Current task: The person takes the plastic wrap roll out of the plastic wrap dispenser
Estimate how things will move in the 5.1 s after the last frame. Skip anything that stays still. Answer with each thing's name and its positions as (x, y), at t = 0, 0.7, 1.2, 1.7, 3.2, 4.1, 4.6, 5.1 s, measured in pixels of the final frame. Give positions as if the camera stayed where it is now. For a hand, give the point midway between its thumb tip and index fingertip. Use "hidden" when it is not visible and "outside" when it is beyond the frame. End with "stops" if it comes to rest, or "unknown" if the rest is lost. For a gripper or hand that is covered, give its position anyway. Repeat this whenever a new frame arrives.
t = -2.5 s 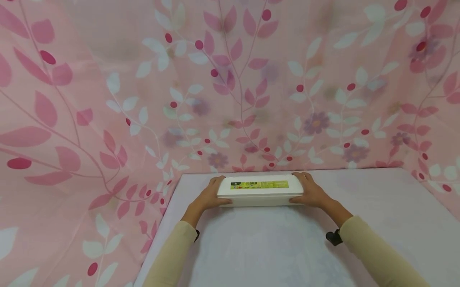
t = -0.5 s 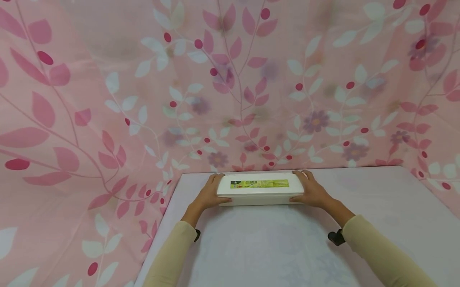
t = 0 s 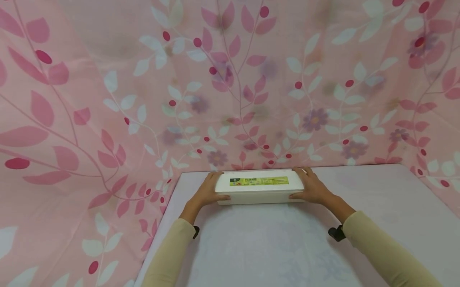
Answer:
white dispenser lid with green label: (259, 181) (259, 182) (259, 182) (258, 183) (259, 195) (260, 204) (259, 209) (260, 213)
left hand: (226, 186) (225, 186) (224, 186) (224, 189) (222, 201) (223, 209) (224, 213) (224, 218)
right hand: (290, 183) (293, 182) (293, 182) (293, 184) (294, 198) (294, 206) (294, 212) (294, 215)

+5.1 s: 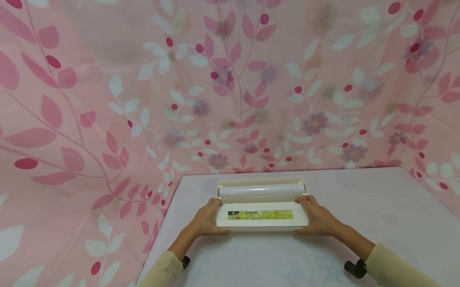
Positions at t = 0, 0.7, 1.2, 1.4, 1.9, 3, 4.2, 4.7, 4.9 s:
left hand: (225, 220) (227, 224) (227, 226) (227, 226) (227, 227) (223, 225) (217, 216) (212, 207) (211, 204)
right hand: (294, 217) (294, 222) (293, 224) (292, 224) (292, 224) (293, 223) (299, 221) (306, 207) (309, 202)

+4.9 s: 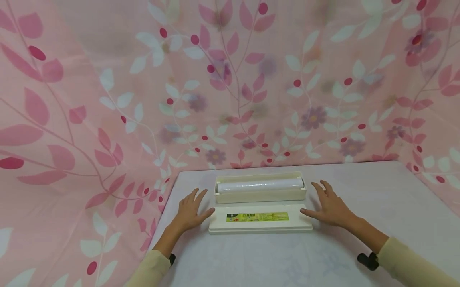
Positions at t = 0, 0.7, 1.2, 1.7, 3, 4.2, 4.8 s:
left hand: (208, 201) (210, 194) (210, 192) (213, 189) unknown
right hand: (307, 198) (309, 189) (311, 187) (309, 186) (288, 177) (272, 179) (269, 183)

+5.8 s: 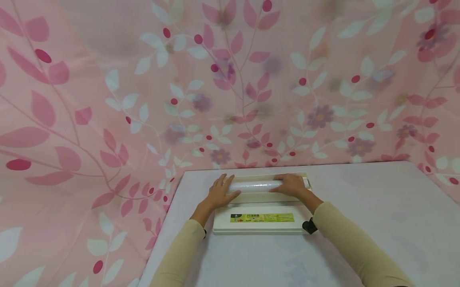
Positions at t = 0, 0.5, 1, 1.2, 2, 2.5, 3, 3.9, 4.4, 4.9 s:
plastic wrap roll: (265, 186) (265, 186) (265, 186) (265, 186) (265, 184) (266, 181) (268, 180) (279, 178) (286, 174) (292, 169)
right hand: (271, 186) (270, 187) (270, 186) (269, 186) (269, 184) (271, 182) (273, 181) (286, 179) (289, 176) (291, 171)

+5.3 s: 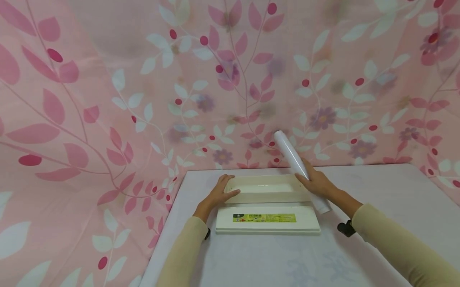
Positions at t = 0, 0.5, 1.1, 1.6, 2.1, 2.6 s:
plastic wrap roll: (300, 170) (305, 171) (321, 175) (326, 184) (326, 191) (326, 195)
right hand: (298, 166) (301, 169) (319, 170) (324, 178) (326, 187) (326, 190)

